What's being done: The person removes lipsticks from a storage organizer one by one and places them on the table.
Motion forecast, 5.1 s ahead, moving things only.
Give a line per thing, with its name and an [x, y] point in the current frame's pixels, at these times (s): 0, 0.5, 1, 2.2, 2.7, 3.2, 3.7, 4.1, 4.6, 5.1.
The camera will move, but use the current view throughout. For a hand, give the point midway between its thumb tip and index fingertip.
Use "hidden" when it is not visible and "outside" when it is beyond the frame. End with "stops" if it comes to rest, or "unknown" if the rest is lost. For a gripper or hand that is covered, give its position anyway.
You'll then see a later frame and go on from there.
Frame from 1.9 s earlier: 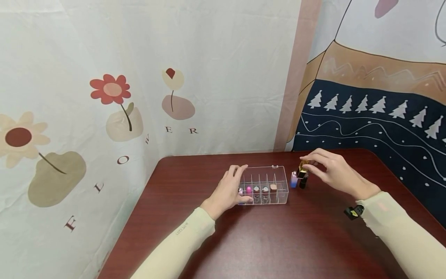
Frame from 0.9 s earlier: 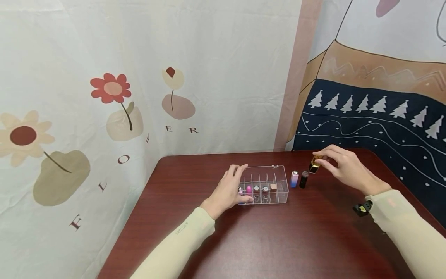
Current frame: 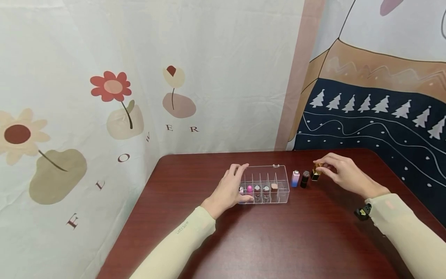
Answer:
right hand: [312, 168] [310, 172] [309, 174] [303, 172] [294, 175] [280, 182] [269, 188] [268, 188] [266, 190] [265, 192]

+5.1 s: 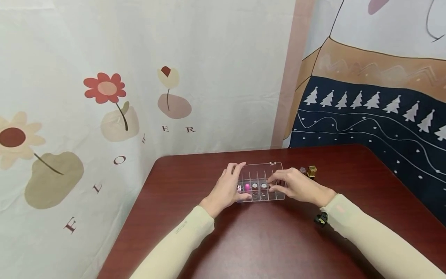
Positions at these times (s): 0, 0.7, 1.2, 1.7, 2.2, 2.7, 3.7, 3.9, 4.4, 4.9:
slim rose-brown lipstick: [272, 190] [274, 186] [277, 183] [279, 176] [290, 168] [299, 160] [321, 158] [322, 161] [322, 170] [322, 174]
right hand: [262, 189] [266, 184] [270, 180] [274, 171] [285, 165] [297, 157] [317, 154] [318, 157] [317, 165] [317, 169]

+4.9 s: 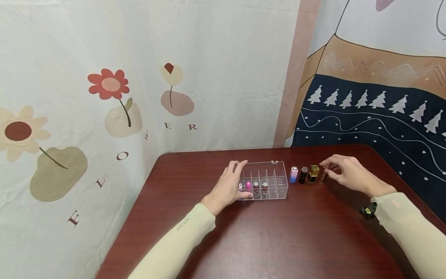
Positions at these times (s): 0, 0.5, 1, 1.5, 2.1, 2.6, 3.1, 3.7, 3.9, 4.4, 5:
right hand: [319, 169] [318, 170] [317, 170] [315, 165] [303, 163] [286, 169] [272, 176] [261, 184] stops

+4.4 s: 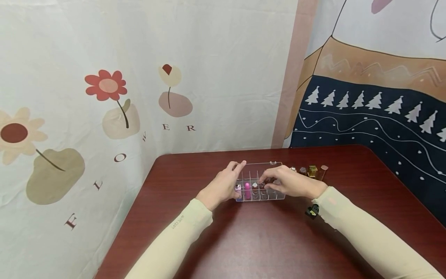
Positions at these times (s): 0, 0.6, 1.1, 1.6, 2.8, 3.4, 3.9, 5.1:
dark lipstick with silver cap: [263, 191] [263, 189] [264, 185] [265, 181] [272, 176] [281, 175] [287, 172] [296, 175]
right hand: [257, 187] [256, 186] [257, 182] [257, 179] [265, 173] [274, 170] [282, 169] [292, 172]

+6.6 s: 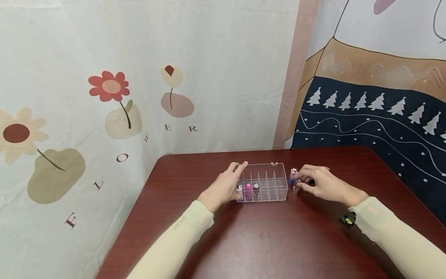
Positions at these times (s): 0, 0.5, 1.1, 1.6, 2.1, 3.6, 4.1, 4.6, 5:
right hand: [291, 183] [291, 183] [292, 179] [283, 178] [267, 183] [247, 187] stops

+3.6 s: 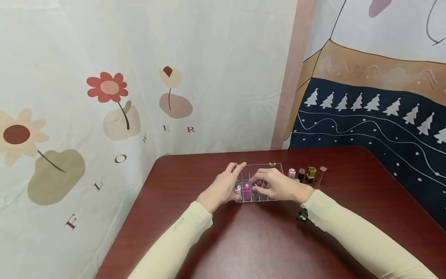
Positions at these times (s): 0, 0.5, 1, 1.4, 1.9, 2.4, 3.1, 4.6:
dark lipstick with silver cap: [255, 191] [255, 191] [254, 191] [255, 190] [257, 186] [260, 182] [268, 176] [296, 171]
right hand: [245, 188] [245, 189] [245, 189] [246, 188] [248, 182] [252, 178] [261, 173] [293, 163]

